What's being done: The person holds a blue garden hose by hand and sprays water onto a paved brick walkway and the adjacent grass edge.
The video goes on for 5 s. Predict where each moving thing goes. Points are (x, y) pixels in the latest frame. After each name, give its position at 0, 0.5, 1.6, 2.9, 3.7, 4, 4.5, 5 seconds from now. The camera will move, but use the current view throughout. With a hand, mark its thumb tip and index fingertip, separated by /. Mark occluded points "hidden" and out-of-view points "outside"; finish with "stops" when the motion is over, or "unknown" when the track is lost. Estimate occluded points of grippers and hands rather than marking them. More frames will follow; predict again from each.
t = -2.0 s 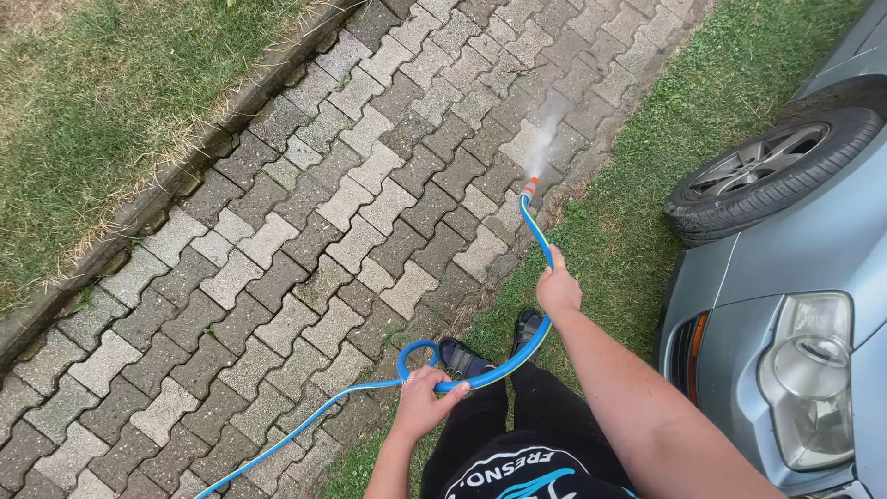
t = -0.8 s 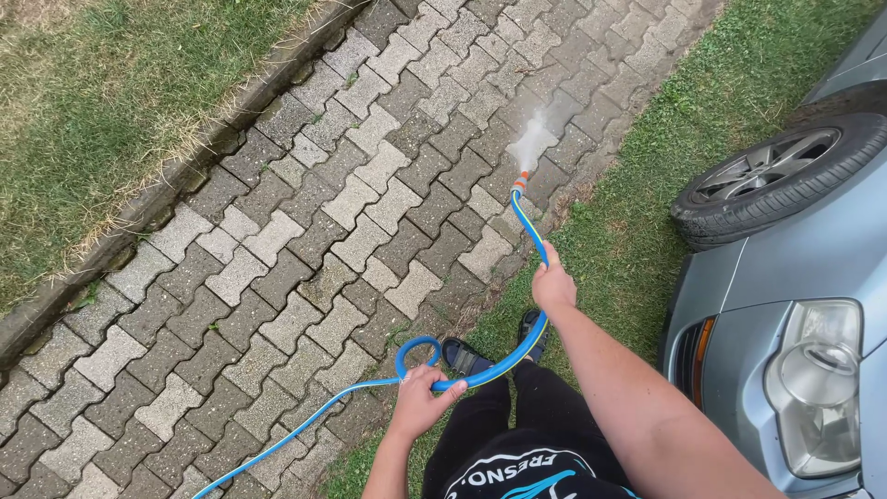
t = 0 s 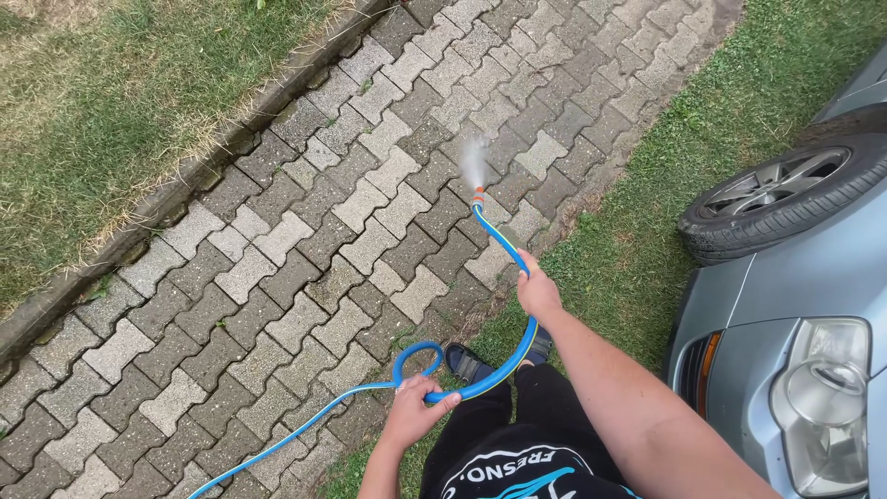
blue garden hose with orange nozzle: (510, 365) (499, 361) (483, 354) (476, 228) (473, 216) (472, 215) (452, 206) (414, 189)
left hand: (457, 398)/(441, 403) (449, 396)/(434, 403) (436, 398)/(423, 409) (430, 257)/(415, 274) (430, 248)/(415, 262) (429, 248)/(413, 264) (406, 242)/(393, 257) (367, 227)/(356, 240)
right hand: (525, 273)/(520, 250) (518, 267)/(518, 244) (493, 259)/(490, 234) (500, 152)/(504, 134) (486, 137)/(485, 119) (481, 137)/(477, 122) (457, 130)/(454, 115) (425, 112)/(426, 96)

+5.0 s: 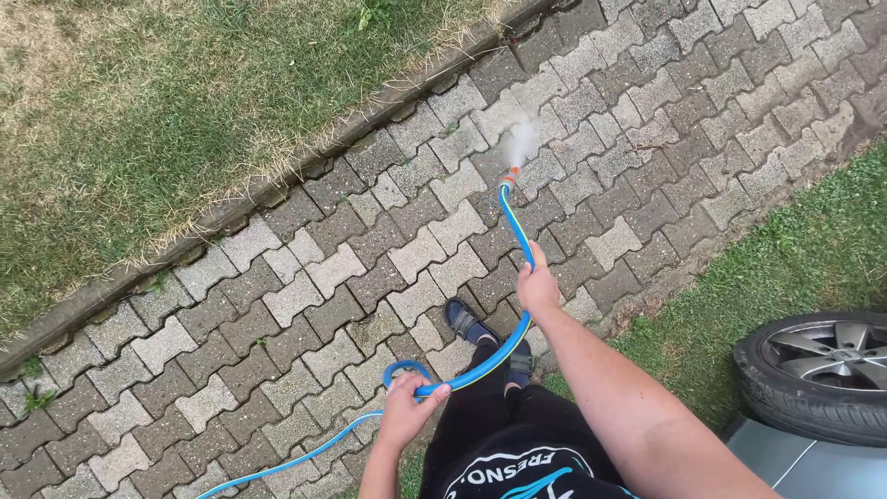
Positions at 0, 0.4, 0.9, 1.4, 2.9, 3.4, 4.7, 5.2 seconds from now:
blue garden hose with orange nozzle: (500, 355) (482, 337) (475, 311) (495, 275) (551, 202) (529, 204) (495, 188) (499, 185)
left hand: (447, 390)/(431, 392) (430, 374)/(414, 381) (422, 346)/(409, 353) (441, 307)/(428, 315) (497, 237)/(481, 248) (473, 242)/(457, 251) (437, 206)/(420, 218) (439, 206)/(421, 219)
right hand: (529, 266)/(533, 242) (502, 245)/(501, 222) (508, 220)/(513, 196) (530, 188)/(538, 165) (569, 115)/(566, 96) (543, 117)/(538, 97) (539, 114)/(544, 98) (548, 108)/(555, 92)

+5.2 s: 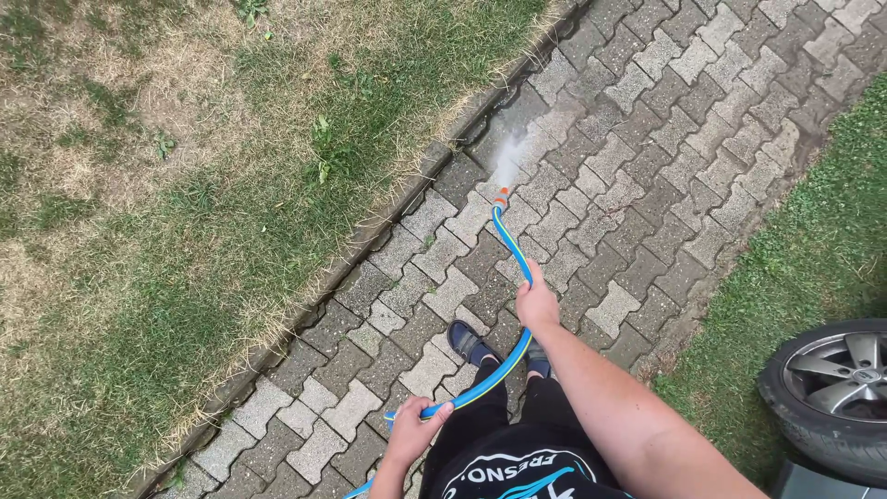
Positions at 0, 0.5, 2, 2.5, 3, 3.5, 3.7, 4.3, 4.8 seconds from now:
blue garden hose with orange nozzle: (502, 371) (505, 368) (508, 371) (555, 343) (546, 341) (539, 328) (463, 334) (584, 399) (563, 403)
right hand: (527, 283)/(529, 260) (536, 282)/(540, 258) (544, 277)/(550, 252) (644, 203)/(641, 182) (678, 211)/(674, 191) (653, 260)/(655, 244) (658, 252)/(660, 235) (607, 223)/(607, 201) (596, 220)/(597, 198)

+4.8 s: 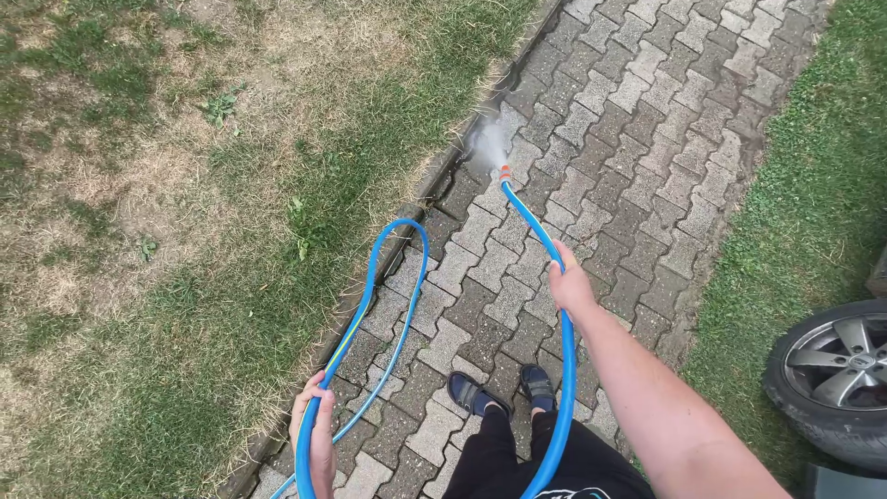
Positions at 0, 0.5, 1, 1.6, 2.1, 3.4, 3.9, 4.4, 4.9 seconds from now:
blue garden hose with orange nozzle: (554, 452) (532, 460) (501, 478) (494, 478) (491, 439) (539, 437) (561, 435) (580, 459) (568, 469)
left hand: (331, 395)/(326, 394) (343, 430)/(342, 427) (374, 436)/(360, 445) (374, 431)/(362, 441) (400, 436)/(385, 444) (496, 469)/(467, 487) (523, 472)/(493, 493) (545, 486)/outside (517, 462)/(498, 475)
right hand: (556, 263)/(554, 242) (554, 260)/(554, 237) (554, 256)/(555, 232) (556, 257)/(559, 231) (556, 267)/(557, 245) (572, 323)/(576, 304) (587, 334)/(581, 317) (592, 348)/(589, 335) (605, 347)/(603, 334)

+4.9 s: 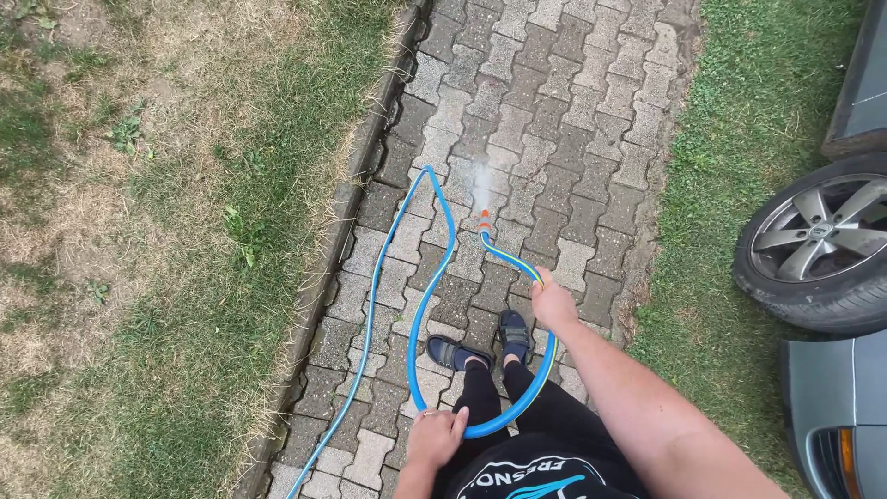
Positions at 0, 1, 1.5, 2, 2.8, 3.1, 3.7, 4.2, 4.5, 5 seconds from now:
blue garden hose with orange nozzle: (518, 408) (553, 426) (583, 434) (581, 435) (565, 433) (556, 436) (542, 440) (549, 438) (573, 429) (630, 420)
left hand: (467, 412)/(456, 428) (456, 393)/(441, 405) (476, 399)/(457, 413) (473, 397)/(452, 410) (459, 388)/(442, 399) (467, 377)/(448, 389) (458, 373)/(437, 382) (462, 372)/(443, 380) (480, 365)/(458, 373) (525, 358)/(504, 363)
right hand: (537, 283)/(537, 271) (585, 296)/(583, 280) (606, 309)/(603, 294) (610, 316)/(609, 301) (611, 320)/(615, 305) (620, 324)/(623, 310) (618, 335)/(626, 320) (628, 334)/(637, 319) (649, 329)/(655, 315) (698, 317)/(698, 301)

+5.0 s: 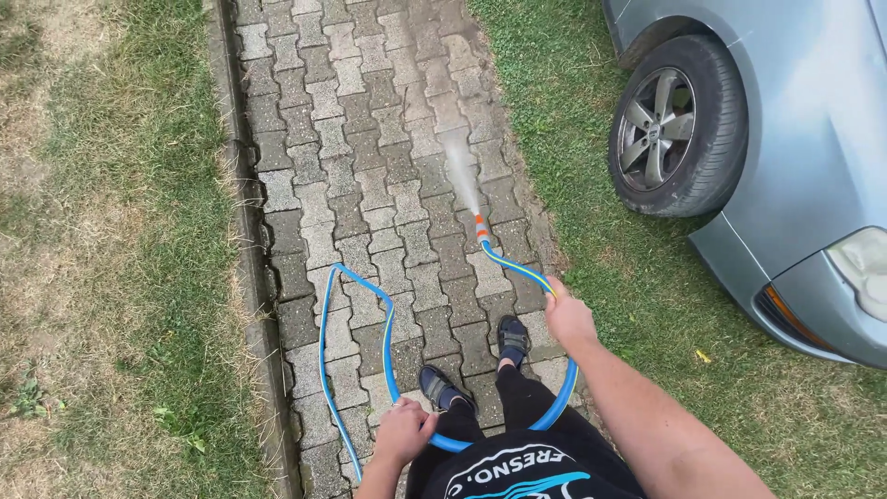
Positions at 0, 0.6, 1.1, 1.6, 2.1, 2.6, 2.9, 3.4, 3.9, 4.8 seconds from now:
blue garden hose with orange nozzle: (547, 419) (571, 388) (574, 355) (552, 303) (531, 274) (533, 261) (547, 247) (606, 210) (660, 182) (665, 193)
left hand: (437, 415)/(426, 428) (460, 388)/(448, 408) (461, 357)/(450, 376) (442, 308)/(431, 328) (427, 277)/(414, 298) (427, 273)/(417, 294) (437, 271)/(430, 292) (494, 259)/(494, 280) (559, 240)/(560, 261) (591, 275)/(596, 296)
right hand: (550, 294)/(549, 277) (572, 271)/(569, 257) (575, 246)/(572, 233) (552, 202)/(552, 192) (537, 172)/(538, 162) (535, 165)/(536, 156) (545, 154)/(546, 146) (586, 132)/(584, 125) (626, 97)/(621, 90) (592, 132)/(582, 127)

